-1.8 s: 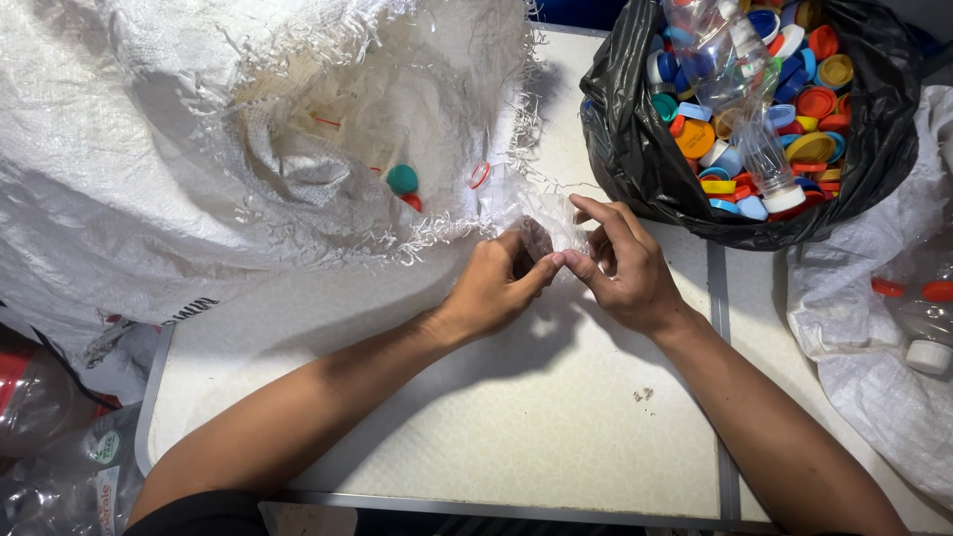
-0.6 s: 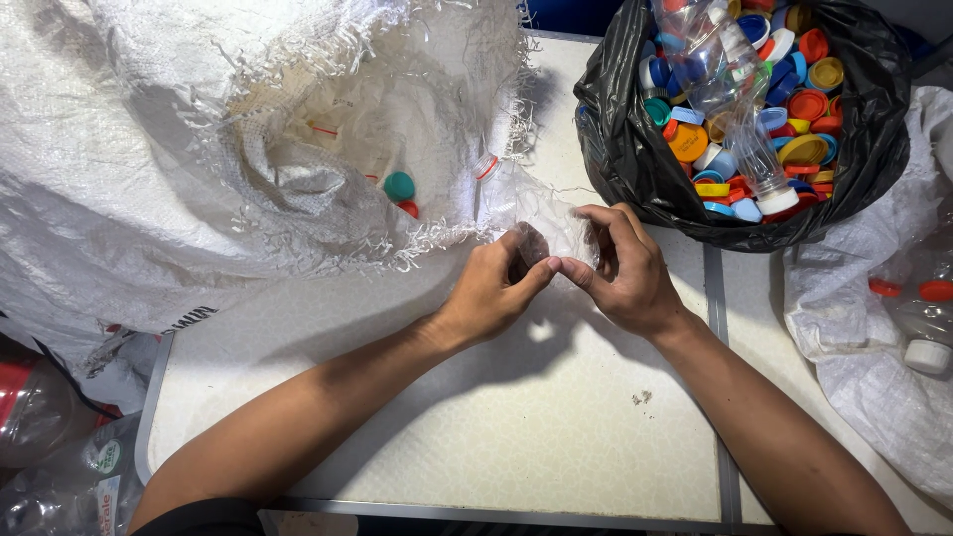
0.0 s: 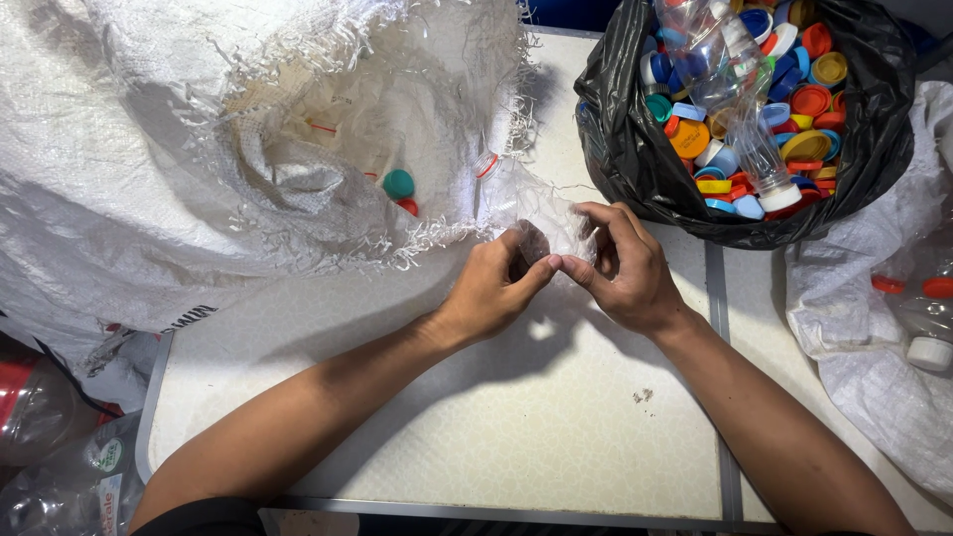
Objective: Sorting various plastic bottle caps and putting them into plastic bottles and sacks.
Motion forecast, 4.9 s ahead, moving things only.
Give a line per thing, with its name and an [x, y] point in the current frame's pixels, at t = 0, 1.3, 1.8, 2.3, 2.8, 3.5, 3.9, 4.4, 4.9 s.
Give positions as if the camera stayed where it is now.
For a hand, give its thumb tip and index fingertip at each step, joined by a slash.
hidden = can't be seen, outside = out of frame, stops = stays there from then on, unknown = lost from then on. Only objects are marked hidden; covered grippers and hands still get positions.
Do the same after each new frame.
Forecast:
right hand: [556, 265]/[577, 211] [558, 268]/[588, 226] stops

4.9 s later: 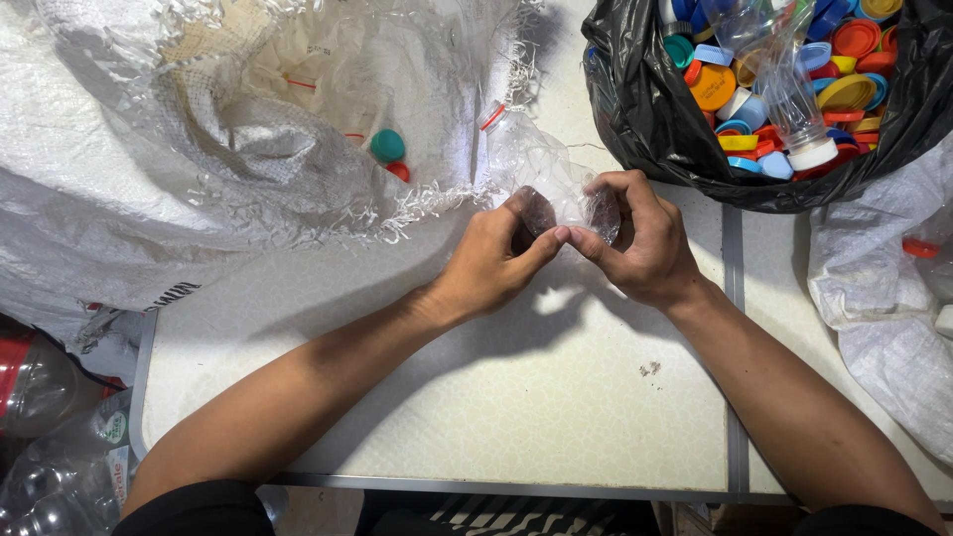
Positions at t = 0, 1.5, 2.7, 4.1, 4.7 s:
clear bottle with red neck ring: [548, 180] [545, 174] [600, 125] [825, 26] [560, 193]
left hand: [563, 234]/[545, 224] [563, 231]/[543, 219] [562, 230]/[544, 201] [560, 228]/[548, 201] [536, 216]/[558, 187]
right hand: [565, 234]/[596, 191] [565, 230]/[593, 186] [609, 200]/[640, 164] [812, 148]/[826, 87] [572, 295]/[557, 220]

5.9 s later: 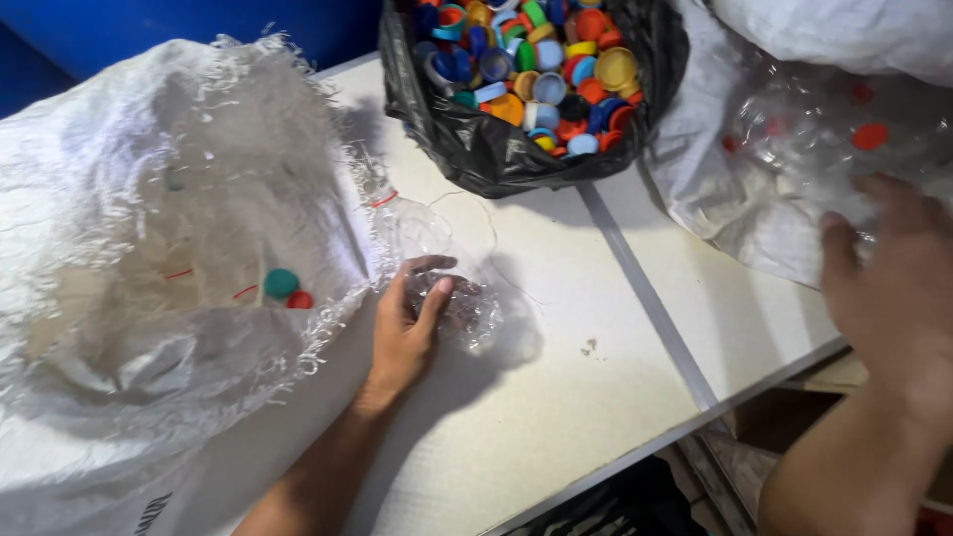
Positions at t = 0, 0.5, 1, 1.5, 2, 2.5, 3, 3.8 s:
clear bottle with red neck ring: [439, 268] [443, 273] [432, 270] [440, 284] [454, 289] [450, 294] [453, 295] [461, 308]
red bottle cap: hidden hidden [585, 92] [578, 83] [435, 210] [455, 224] hidden hidden
left hand: [448, 282]/[450, 264] [456, 288]/[457, 271] [441, 294]/[430, 261] [438, 292]/[439, 269] [450, 297]/[439, 263] [446, 296]/[450, 270] [445, 298]/[451, 273] [459, 307]/[461, 280]
right hand: [833, 212]/[882, 185] [742, 186]/[768, 148] [595, 98]/[596, 84] [586, 87]/[592, 72] [446, 214]/[443, 192] [465, 231]/[444, 210] [466, 236]/[427, 215] [459, 260]/[444, 243]

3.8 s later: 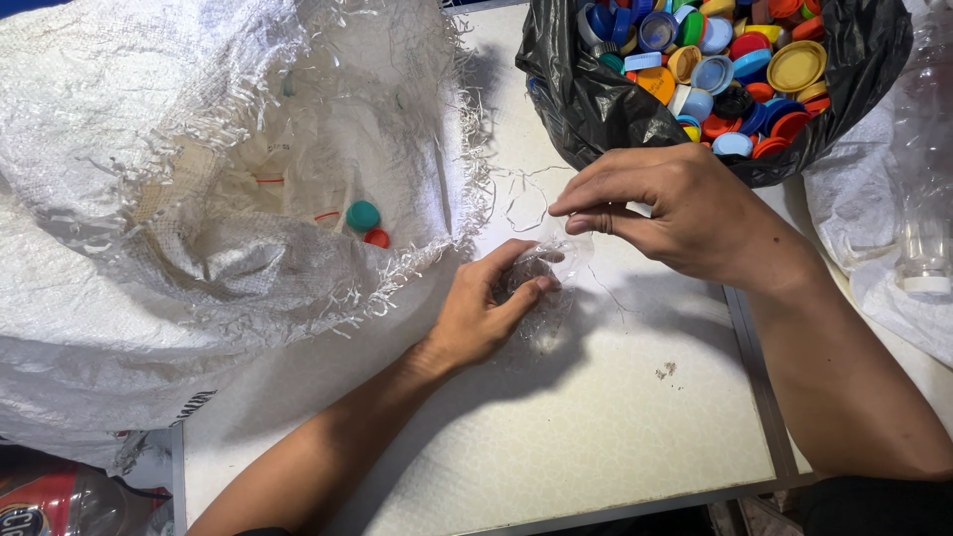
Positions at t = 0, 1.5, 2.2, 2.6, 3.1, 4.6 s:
clear bottle with red neck ring: [551, 283] [552, 282] [555, 278] [603, 242] [668, 321] hidden
right hand: [572, 231]/[559, 209] [567, 207]/[564, 181] [564, 200]/[569, 188] [657, 160]/[660, 127] [635, 219]/[635, 149] outside

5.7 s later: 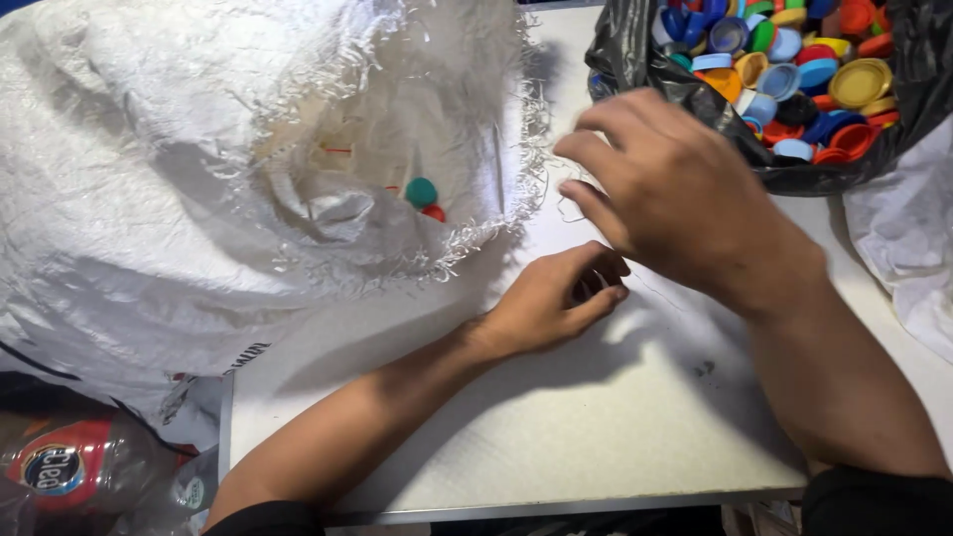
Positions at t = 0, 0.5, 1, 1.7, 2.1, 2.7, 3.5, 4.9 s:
clear uncapped bottle: hidden hidden hidden [475, 109] [551, 209] [567, 206] [581, 209] [620, 235]
left hand: [622, 296]/[619, 273] [589, 308]/[588, 297] [604, 322]/[590, 306] [620, 330]/[619, 304] [576, 241]/[569, 205] [577, 238]/[576, 210] [587, 252]/[582, 212] [616, 290]/[614, 256]
right hand: [569, 188]/[570, 141] [408, 207]/[360, 156] [395, 184]/[402, 152] [483, 172]/[512, 90] [578, 250]/[562, 172] [641, 118]/[662, 34] [674, 71]/[671, 54] [637, 92]/[649, 57]

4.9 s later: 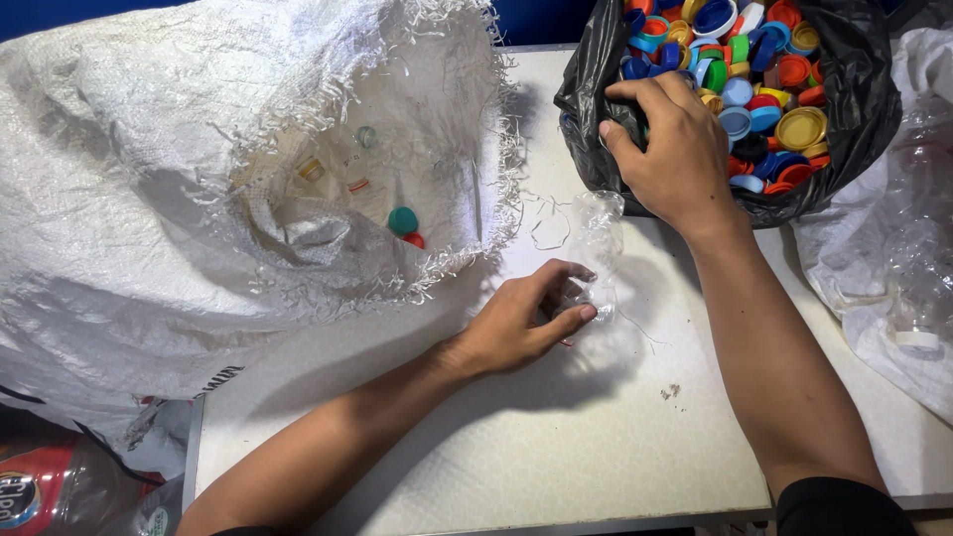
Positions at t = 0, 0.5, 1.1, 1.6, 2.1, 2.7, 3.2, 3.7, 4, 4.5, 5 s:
clear uncapped bottle: [593, 261] [599, 265] [599, 265] [602, 266] [599, 265] [601, 265] [602, 264] [605, 267] [605, 267] [608, 272] [591, 252]
left hand: [591, 313]/[588, 280] [597, 319]/[590, 285] [598, 320]/[590, 284] [601, 322]/[591, 286] [599, 321]/[591, 285] [599, 322]/[592, 281] [600, 322]/[593, 283] [602, 323]/[592, 287] [601, 323]/[592, 287] [605, 334]/[595, 291] [591, 310]/[586, 274]
right hand: [604, 128]/[614, 97] [606, 135]/[612, 107] [603, 137]/[610, 112] [606, 136]/[612, 117] [628, 118]/[633, 97] [629, 126]/[634, 108] [622, 137]/[640, 106] [623, 140]/[643, 120] [613, 145]/[646, 110] [587, 164]/[607, 133] [622, 131]/[632, 107]

